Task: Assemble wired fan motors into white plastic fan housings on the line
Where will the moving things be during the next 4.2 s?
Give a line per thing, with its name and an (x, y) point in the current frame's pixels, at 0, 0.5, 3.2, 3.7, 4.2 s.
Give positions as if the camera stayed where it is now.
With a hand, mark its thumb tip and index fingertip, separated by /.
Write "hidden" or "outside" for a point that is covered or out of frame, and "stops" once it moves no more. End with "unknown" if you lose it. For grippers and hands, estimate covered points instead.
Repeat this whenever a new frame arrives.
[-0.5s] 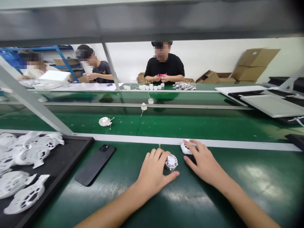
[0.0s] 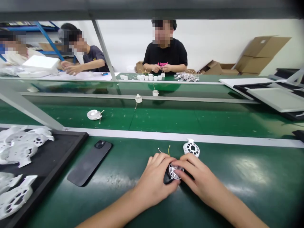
white plastic fan housing: (191, 149) (191, 149) hidden (151, 110) (129, 111)
right hand: (179, 172)/(172, 167) (185, 162)/(182, 154) unknown

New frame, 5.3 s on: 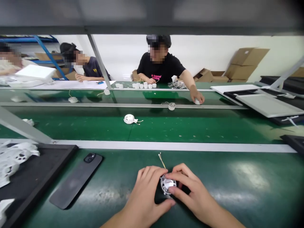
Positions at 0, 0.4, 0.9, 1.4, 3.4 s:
wired fan motor: (168, 184) (149, 185) (121, 162) (112, 163) (112, 163)
wired fan motor: (171, 106) (171, 106) (170, 131) (169, 166) (173, 188)
left hand: (169, 201)/(170, 176) (155, 198)/(157, 178) (131, 167)/(130, 154) (130, 170)/(128, 151) (154, 190)/(150, 187)
right hand: (172, 187)/(165, 179) (154, 182)/(151, 182) (150, 103)/(152, 98) (157, 173)/(149, 162) unknown

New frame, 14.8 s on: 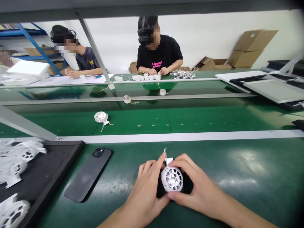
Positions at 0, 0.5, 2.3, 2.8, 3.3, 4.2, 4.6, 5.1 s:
white plastic fan housing: (172, 179) (170, 181) (120, 118) (101, 127) stops
white plastic fan housing: hidden hidden hidden (13, 160) (17, 157) (193, 190) (185, 164) (183, 154)
white plastic fan housing: hidden hidden hidden hidden hidden (171, 182) (127, 167) (127, 165)
wired fan motor: (127, 99) (127, 99) (127, 99) (127, 99) (127, 99) (127, 99) (127, 99) (103, 92)
left hand: (169, 192)/(166, 156) (170, 196)/(167, 157) (137, 125)/(135, 119) (26, 169)/(23, 157) (20, 170)/(20, 160) (180, 210)/(196, 191) (131, 177)/(139, 156) (114, 97)/(111, 96)
right hand: (174, 198)/(168, 171) (170, 201)/(165, 174) (187, 160)/(179, 152) unknown

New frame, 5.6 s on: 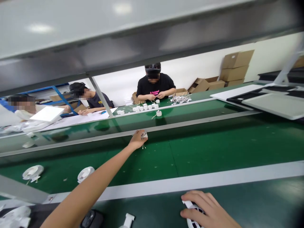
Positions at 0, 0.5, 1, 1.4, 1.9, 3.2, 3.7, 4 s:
white plastic fan housing: (195, 216) outside outside (213, 222) outside outside outside outside
wired fan motor: (111, 154) (130, 187) outside outside outside outside outside outside
wired fan motor: (144, 136) (168, 164) outside stops
left hand: (149, 138)/(147, 132) outside/(213, 216) outside outside outside outside/(176, 226) outside outside
right hand: outside/(180, 215) outside outside (212, 227)/(203, 206) outside/(188, 227) outside outside outside

